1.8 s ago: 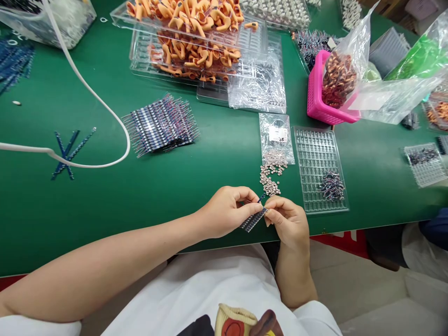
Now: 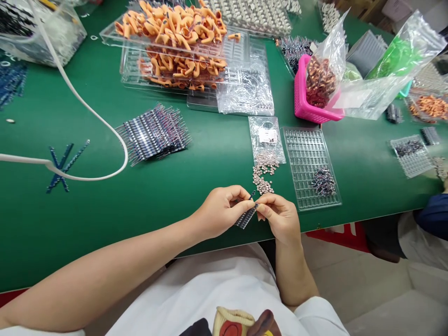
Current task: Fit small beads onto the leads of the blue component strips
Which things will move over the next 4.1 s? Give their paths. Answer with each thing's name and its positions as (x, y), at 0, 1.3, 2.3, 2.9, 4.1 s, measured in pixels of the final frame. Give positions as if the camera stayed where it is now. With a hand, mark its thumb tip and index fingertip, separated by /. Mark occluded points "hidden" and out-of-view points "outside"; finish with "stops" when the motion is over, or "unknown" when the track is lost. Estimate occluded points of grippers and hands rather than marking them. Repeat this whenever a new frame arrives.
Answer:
blue component strip panel: (246, 217) (254, 218) (251, 210) (250, 210) (259, 211)
left hand: (256, 204)/(249, 209) (258, 212)/(254, 220) (257, 203)/(251, 206) (256, 202)/(251, 206) (262, 211)/(255, 212)
right hand: (257, 206)/(256, 205) (266, 211)/(265, 211) (283, 204)/(279, 201) (272, 199)/(266, 196) (268, 202)/(269, 202)

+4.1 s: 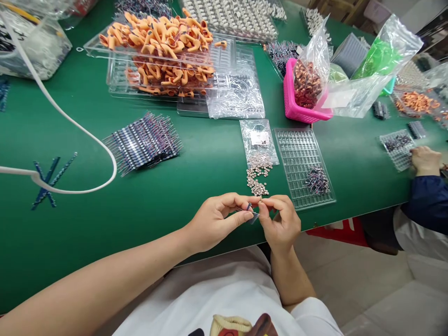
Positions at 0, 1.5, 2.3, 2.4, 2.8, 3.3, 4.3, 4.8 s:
blue component strip panel: (252, 215) (254, 220) (247, 215) (247, 215) (247, 215) (244, 221) stops
left hand: (255, 214)/(248, 215) (251, 220)/(256, 224) (252, 208)/(246, 209) stops
right hand: (261, 204)/(262, 204) (262, 206)/(263, 206) (258, 209)/(258, 211) stops

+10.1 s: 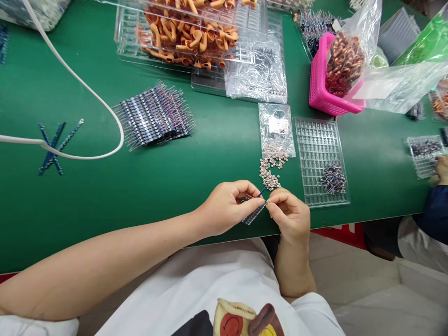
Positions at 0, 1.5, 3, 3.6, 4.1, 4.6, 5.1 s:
blue component strip panel: (253, 214) (253, 216) (253, 216) (252, 217) (251, 218) (253, 210) (258, 201)
left hand: (265, 201)/(259, 203) (267, 203)/(258, 203) (263, 206)/(260, 210) (262, 205)/(258, 212) (263, 207)/(258, 212) (262, 198)/(256, 203) (264, 201)/(262, 189)

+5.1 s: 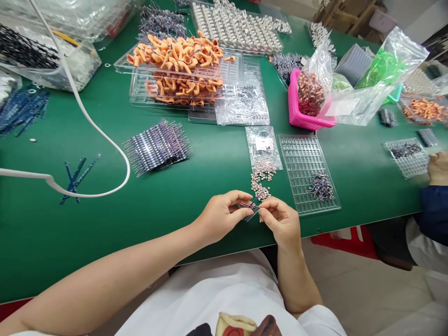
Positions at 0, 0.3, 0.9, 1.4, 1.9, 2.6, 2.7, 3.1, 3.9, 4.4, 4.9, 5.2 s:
single thin blue component with leads: (256, 208) (257, 208) (283, 210) hidden hidden hidden hidden hidden hidden hidden hidden hidden
left hand: (254, 211)/(253, 201) (253, 211)/(253, 214) (255, 212)/(251, 218) (254, 207)/(250, 210) (252, 204)/(248, 207) (251, 204)/(248, 208) (251, 204)/(248, 208) (252, 205)/(247, 208) (254, 215)/(253, 217) stops
right hand: (260, 209)/(259, 211) (261, 210)/(260, 211) (297, 209)/(294, 211) (337, 192)/(335, 189) (271, 206)/(266, 203) (271, 205)/(269, 207) (271, 206)/(268, 206) (268, 207)/(262, 204) (263, 209)/(261, 213) (263, 207)/(263, 207) stops

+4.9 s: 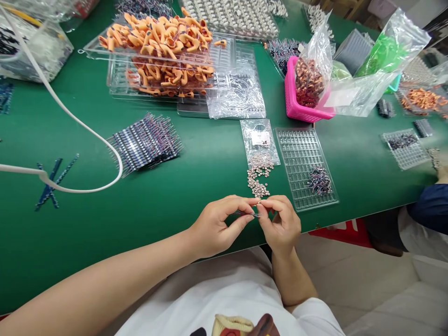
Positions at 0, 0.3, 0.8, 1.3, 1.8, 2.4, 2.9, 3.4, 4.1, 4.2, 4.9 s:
blue component strip panel: (253, 215) (253, 216) (252, 216) (253, 214) (248, 213) (249, 214) (249, 214) (249, 214) (246, 222) stops
left hand: (250, 216)/(254, 218) (249, 217)/(253, 219) (249, 217)/(253, 220) (250, 216)/(253, 217) (253, 208)/(248, 206) (254, 209)/(248, 208) (254, 210)/(248, 208) (253, 210)/(247, 208) (255, 213)/(248, 212) stops

